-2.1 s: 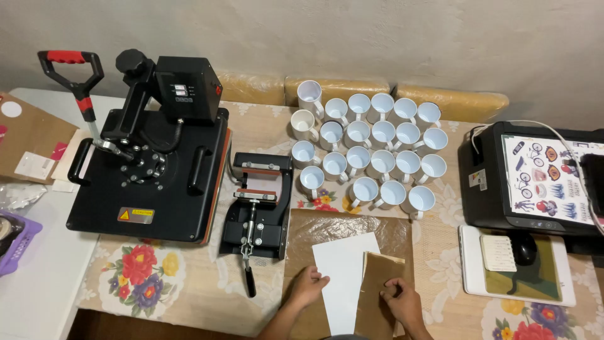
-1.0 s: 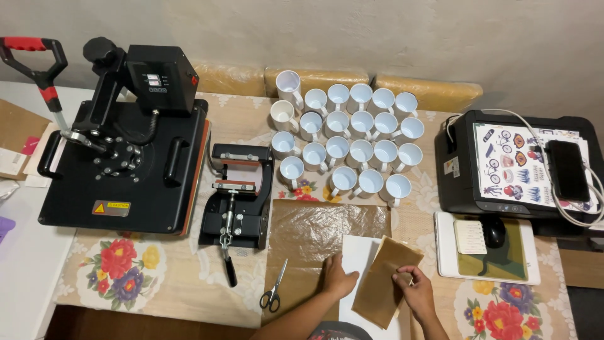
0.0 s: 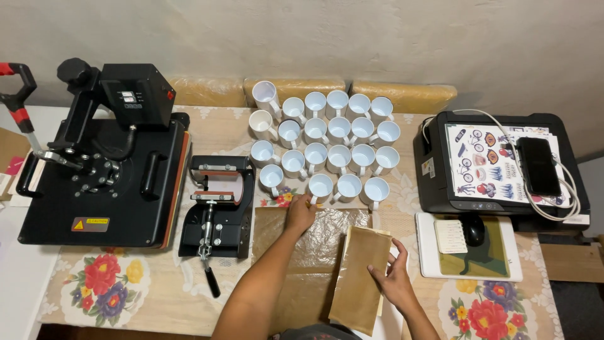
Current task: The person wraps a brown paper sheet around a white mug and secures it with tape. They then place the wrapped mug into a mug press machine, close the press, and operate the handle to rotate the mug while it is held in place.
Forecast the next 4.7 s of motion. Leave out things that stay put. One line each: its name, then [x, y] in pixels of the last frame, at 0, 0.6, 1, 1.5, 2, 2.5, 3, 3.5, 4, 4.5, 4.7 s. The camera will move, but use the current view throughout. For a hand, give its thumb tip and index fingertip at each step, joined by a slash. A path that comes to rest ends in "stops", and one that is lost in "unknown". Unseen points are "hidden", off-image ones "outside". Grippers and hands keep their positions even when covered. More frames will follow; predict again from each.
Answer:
white ceramic mug: [320, 188] [294, 241] [325, 251] [319, 261] [299, 266] [274, 282] [263, 292] [270, 284] [275, 279] stops
brown paper wrap: [361, 279] [358, 247] [347, 228] [349, 248] [335, 255] [280, 288] [267, 298] [274, 288] [286, 286] stops
left hand: [313, 206]/[312, 203] [276, 240]/[275, 241] [306, 256]/[303, 264] [299, 258]/[296, 272] [280, 256]/[277, 275] [259, 272]/[251, 293] [239, 294]/[231, 298] [242, 293]/[238, 286] [246, 275]/[246, 276] [255, 295]/[257, 285] [259, 293]/[255, 292]
right hand: [371, 266]/[392, 240] [366, 237]/[374, 222] [356, 238]/[357, 242] [349, 260]/[351, 270] [322, 293]/[324, 274] [287, 287]/[300, 286] [274, 295]/[274, 271] [287, 282]/[279, 263] [301, 281]/[285, 258] [302, 282]/[290, 262] [300, 282]/[291, 263]

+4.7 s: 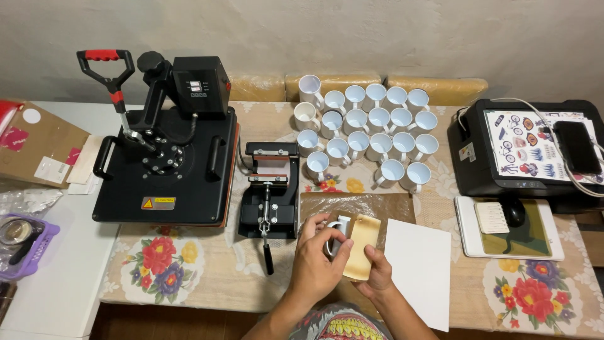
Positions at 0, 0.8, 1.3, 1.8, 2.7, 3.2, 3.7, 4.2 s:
white ceramic mug: [350, 244] [350, 243] [348, 243] [354, 243] [361, 247] [363, 243] stops
left hand: [350, 243]/[344, 244] [338, 233]/[337, 239] [337, 233]/[335, 237] [349, 237]/[337, 224] [355, 242]/[345, 229] [361, 248]/[352, 232] [374, 271]/[345, 230] [340, 246]/[336, 226]
right hand: [367, 248]/[353, 233] [369, 249]/[350, 228] [364, 250]/[350, 231] [370, 250]/[353, 229] [379, 254]/[355, 234] [377, 252]/[349, 225] [378, 250]/[346, 222] [383, 232]/[347, 222]

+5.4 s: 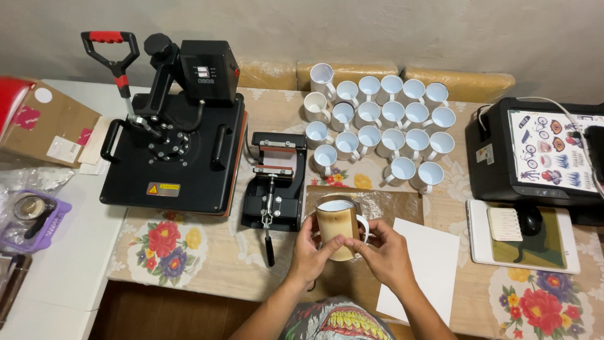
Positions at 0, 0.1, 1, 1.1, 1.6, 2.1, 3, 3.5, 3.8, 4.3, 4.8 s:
white ceramic mug: [338, 228] [339, 227] [331, 221] [324, 219] [278, 222] [281, 213] [307, 203] [316, 186] [319, 172] stops
brown paper wrap: [338, 233] [338, 233] [331, 227] [325, 225] [282, 232] [282, 221] [306, 208] [316, 193] [319, 177] [317, 176] [313, 176]
left hand: [342, 237]/[327, 214] [343, 237]/[327, 213] [334, 228]/[319, 208] [328, 228]/[314, 209] [270, 229]/[279, 179] [234, 170]/[248, 158] [232, 105]/[211, 81] [245, 201]/[240, 188] [267, 257]/[262, 246] [275, 253]/[262, 240] [275, 248]/[263, 239]
right hand: [347, 242]/[359, 234] [349, 241]/[361, 238] [345, 230]/[356, 224] [336, 229]/[346, 222] [295, 236]/[305, 228] [292, 225]/[301, 217] [316, 212]/[326, 208] [320, 197]/[334, 190] [323, 179]/[333, 172] [323, 173]/[322, 170] [323, 169]/[320, 168]

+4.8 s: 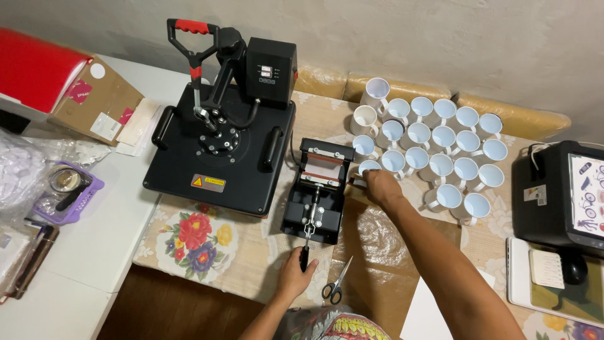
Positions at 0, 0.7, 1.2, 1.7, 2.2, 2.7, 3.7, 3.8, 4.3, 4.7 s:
white ceramic mug: [363, 187] [356, 180] [353, 178] [349, 175] [342, 175] [338, 174] [323, 170] [322, 171] [328, 169] [328, 168]
brown paper wrap: [361, 191] [355, 183] [351, 180] [347, 176] [340, 175] [337, 174] [321, 171] [322, 171] [327, 172] [327, 175]
left hand: [317, 259]/[302, 247] [316, 262]/[303, 247] [317, 261]/[306, 250] [317, 261]/[305, 250] [317, 261]/[307, 252] [318, 262]/[307, 252] [318, 262]/[306, 249] [318, 262]/[307, 252] [323, 266]/[306, 253] [332, 251]/[314, 224]
right hand: [373, 186]/[369, 184] [363, 183]/[362, 179] [361, 179]/[359, 177] [357, 175]/[355, 174] [350, 174]/[350, 172] [350, 174]/[345, 171] [335, 168]/[328, 166] [335, 169]/[328, 166] [344, 180]/[350, 170] [386, 262]/[391, 250]

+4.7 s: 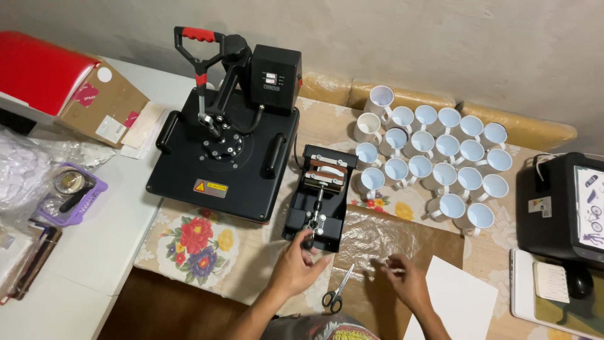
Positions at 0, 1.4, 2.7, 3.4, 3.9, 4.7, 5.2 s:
white paper sheet: [455, 305] [455, 305] [455, 305] [455, 305] [446, 316] [476, 335] [473, 332]
black-handled scissors: [337, 293] [338, 293] [278, 284] [250, 247] stops
left hand: [328, 259]/[310, 231] [329, 255]/[305, 227] [266, 284]/[266, 285] [241, 248]/[231, 243] [253, 258]/[238, 246] [340, 309]/[328, 291] [354, 321]/[339, 302]
right hand: [383, 270]/[388, 258] [343, 303]/[336, 295] [311, 292]/[304, 288] [347, 313]/[348, 312] [449, 333]/outside [469, 332]/[484, 337] [455, 318]/[459, 311]

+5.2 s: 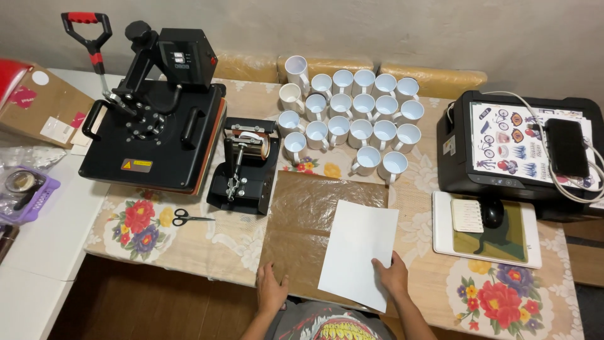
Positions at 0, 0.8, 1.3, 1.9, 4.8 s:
white paper sheet: [359, 254] [420, 248] [467, 259] [508, 300] [483, 292]
right hand: [375, 258]/[382, 253] [440, 251]/[446, 251] [490, 266]/[503, 263] [497, 325]/[506, 329] unknown

